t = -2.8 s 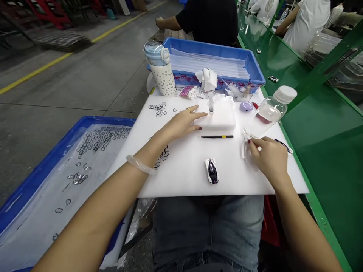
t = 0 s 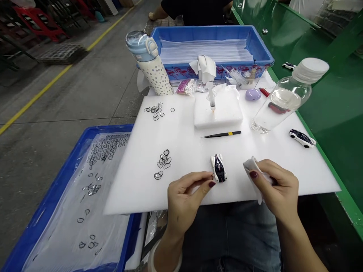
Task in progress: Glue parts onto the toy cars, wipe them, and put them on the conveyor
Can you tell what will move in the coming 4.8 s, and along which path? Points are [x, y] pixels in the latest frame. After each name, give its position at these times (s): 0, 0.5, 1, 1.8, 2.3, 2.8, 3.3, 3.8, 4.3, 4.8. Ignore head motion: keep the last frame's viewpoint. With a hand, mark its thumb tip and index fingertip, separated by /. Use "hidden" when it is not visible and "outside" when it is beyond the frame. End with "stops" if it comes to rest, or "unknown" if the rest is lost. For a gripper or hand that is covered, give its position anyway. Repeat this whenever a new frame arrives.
white wiping tissue: [254, 172] [274, 171] [295, 179] [242, 203] [244, 195] [217, 196] [237, 168] [232, 169] [237, 170] [225, 187]
small black-rimmed clear window part: hidden hidden hidden [226, 182] [210, 186] [208, 188] [216, 175] hidden hidden hidden
left hand: [215, 182]/[213, 177] [160, 157]/[163, 154] [168, 160]/[173, 159] [227, 184]/[229, 169] [208, 190]/[213, 183] [211, 190]/[211, 183] [212, 176]/[216, 170] [214, 172]/[215, 160] [214, 176]/[231, 161] [210, 172]/[221, 163]
right hand: [248, 172]/[244, 170] [279, 157]/[280, 162] [295, 159]/[302, 163] [230, 179]/[231, 191] [231, 180]/[237, 184] [220, 199]/[214, 201] [236, 168]/[233, 169] [228, 167]/[226, 168] [233, 167]/[231, 169] [233, 182]/[226, 178]

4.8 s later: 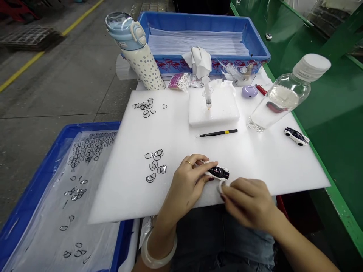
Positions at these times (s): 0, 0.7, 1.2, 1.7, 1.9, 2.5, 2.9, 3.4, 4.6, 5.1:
white wiping tissue: [222, 187] [264, 143] stops
black and white toy car: [217, 172] [215, 169] [321, 158] [349, 186] [361, 198] outside outside outside hidden hidden
black and white toy car: [293, 62] [293, 62] [293, 62] [293, 62] [327, 81] outside [212, 174] [222, 180] [225, 179] [225, 179]
clear glue syringe: [208, 94] [208, 94] [208, 94] [208, 94] [208, 94] [208, 94] [208, 94] [220, 80] [274, 170] [276, 177]
left hand: [207, 171]/[218, 162] [208, 168]/[217, 160] [210, 176]/[213, 162] [212, 175]/[216, 164] [210, 169]/[215, 162] [214, 176]/[217, 165] [208, 180]/[213, 159] [218, 187]/[225, 169] [220, 185]/[224, 169] [221, 184]/[224, 168]
right hand: [231, 183]/[224, 178] [223, 173]/[224, 169] [310, 164]/[326, 146] [327, 122]/[328, 117] [307, 100]/[306, 96] [352, 155]/[356, 147] [222, 173]/[211, 166] [214, 92]/[211, 101] [319, 154]/[266, 182] [331, 163]/[268, 187]

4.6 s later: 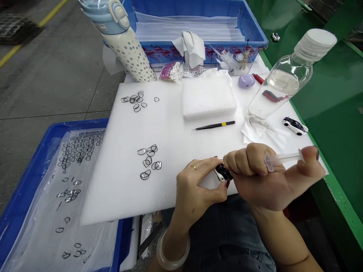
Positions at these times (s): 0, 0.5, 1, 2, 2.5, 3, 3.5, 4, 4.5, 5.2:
white wiping tissue: [262, 134] [262, 134] [265, 135] [273, 136] [282, 150] [271, 178] [247, 241] [244, 196] [217, 186] [230, 164]
black and white toy car: [223, 172] [223, 173] [224, 177] [217, 164] stops
clear glue syringe: [275, 160] [277, 167] [299, 126] [210, 92] stops
small black-rimmed clear window part: hidden hidden hidden hidden hidden [181, 173] [227, 196] [211, 184] [207, 188] [220, 170]
left hand: [218, 179]/[223, 163] [219, 178]/[223, 161] [221, 183]/[225, 166] [188, 177]/[194, 168] [160, 164]/[161, 159] [177, 175]/[183, 173] [231, 206]/[234, 195] [212, 189]/[214, 180] [212, 188]/[211, 179] [216, 171]/[223, 164]
right hand: [327, 138]/[266, 172] [344, 146]/[269, 178] unknown

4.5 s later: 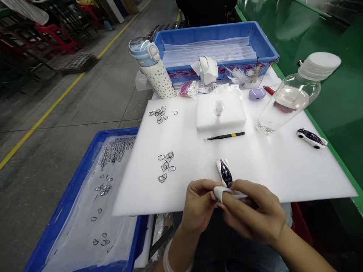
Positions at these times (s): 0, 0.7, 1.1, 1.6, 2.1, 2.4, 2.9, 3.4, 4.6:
white wiping tissue: [222, 194] [238, 174] [235, 174] [235, 174] [240, 173] [237, 180] [232, 179] [233, 180] [270, 155]
small black-rimmed clear window part: [214, 196] [228, 179] hidden hidden hidden hidden hidden hidden hidden
left hand: [218, 196]/[218, 188] [224, 181]/[231, 174] [224, 181]/[227, 170] [220, 179]/[226, 168] [225, 183]/[231, 167] [221, 179]/[224, 169] [221, 179]/[223, 169] [217, 179]/[224, 168] [213, 175]/[221, 165]
right hand: [229, 203]/[221, 197] [239, 176]/[235, 177] [236, 176]/[234, 177] [234, 175]/[233, 178] [243, 176]/[237, 176] [241, 183]/[234, 181] [236, 182]/[231, 180] [235, 184]/[230, 180] [221, 183]/[218, 163]

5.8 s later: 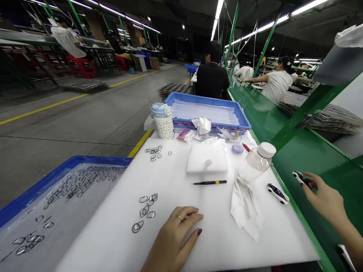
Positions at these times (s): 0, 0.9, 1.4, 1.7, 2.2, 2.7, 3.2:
black and white toy car: [301, 179] [207, 241] [207, 228] [207, 227] [207, 228] [207, 226] [209, 232]
clear glue syringe: [207, 164] [226, 187] [247, 211] [243, 213] [244, 219] [231, 227] [212, 157]
left hand: [195, 225]/[205, 216] [207, 242]/[212, 218] [208, 232]/[212, 216] [207, 232]/[212, 216] [207, 231]/[212, 215] [209, 231]/[211, 218] [205, 241]/[212, 221]
right hand: [296, 181]/[295, 173] [215, 189]/[211, 187] [260, 201]/[240, 226] [254, 204]/[237, 228] [256, 210]/[237, 233] [249, 226]/[232, 245] [234, 176]/[233, 179]

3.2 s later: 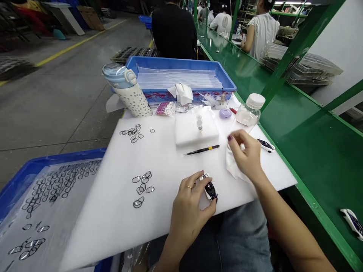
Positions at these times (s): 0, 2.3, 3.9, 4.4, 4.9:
white wiping tissue: [234, 162] [225, 188] [262, 125] [237, 147] [188, 191]
black and white toy car: [209, 187] [200, 182] stops
clear bottle with white cap: [247, 116] [247, 116] [265, 109] [256, 114] [243, 122]
small black-rimmed clear window part: hidden [179, 193] hidden [188, 189] [181, 194]
left hand: [207, 196]/[210, 180] [173, 195]/[174, 191] unknown
right hand: [225, 136]/[224, 140] [220, 184]/[224, 190] [277, 100]/[273, 106] unknown

